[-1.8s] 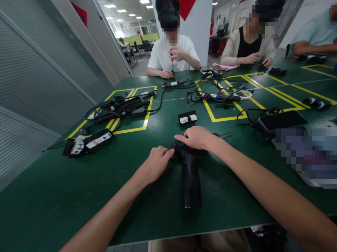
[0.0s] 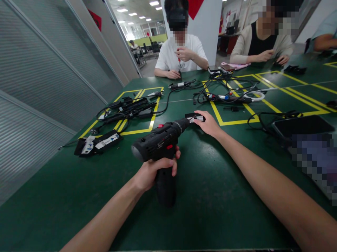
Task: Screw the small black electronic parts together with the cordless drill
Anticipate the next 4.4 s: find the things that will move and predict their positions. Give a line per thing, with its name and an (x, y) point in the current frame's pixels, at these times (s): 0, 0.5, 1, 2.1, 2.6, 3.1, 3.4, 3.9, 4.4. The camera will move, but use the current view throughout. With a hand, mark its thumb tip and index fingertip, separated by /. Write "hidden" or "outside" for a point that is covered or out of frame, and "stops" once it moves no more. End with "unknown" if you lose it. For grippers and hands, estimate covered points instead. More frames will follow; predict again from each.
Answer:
black cordless drill: (164, 152) (166, 151) (169, 151) (177, 146) (173, 145) (173, 145) (170, 148) stops
left hand: (174, 162)/(180, 150) (176, 159)/(180, 150) (182, 159)/(184, 151) (191, 154)/(190, 149) (186, 153)/(187, 149) (185, 153)/(186, 148) (184, 155)/(184, 151) (182, 153)/(183, 149) (181, 153)/(182, 148)

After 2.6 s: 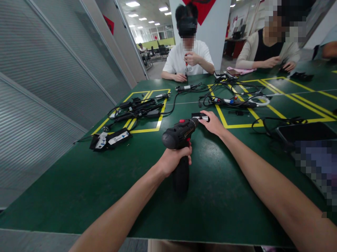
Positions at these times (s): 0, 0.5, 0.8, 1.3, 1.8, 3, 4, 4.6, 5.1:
left hand: (193, 152)/(193, 148) (192, 152)/(192, 148) (190, 154)/(191, 150) (189, 152)/(189, 148) stops

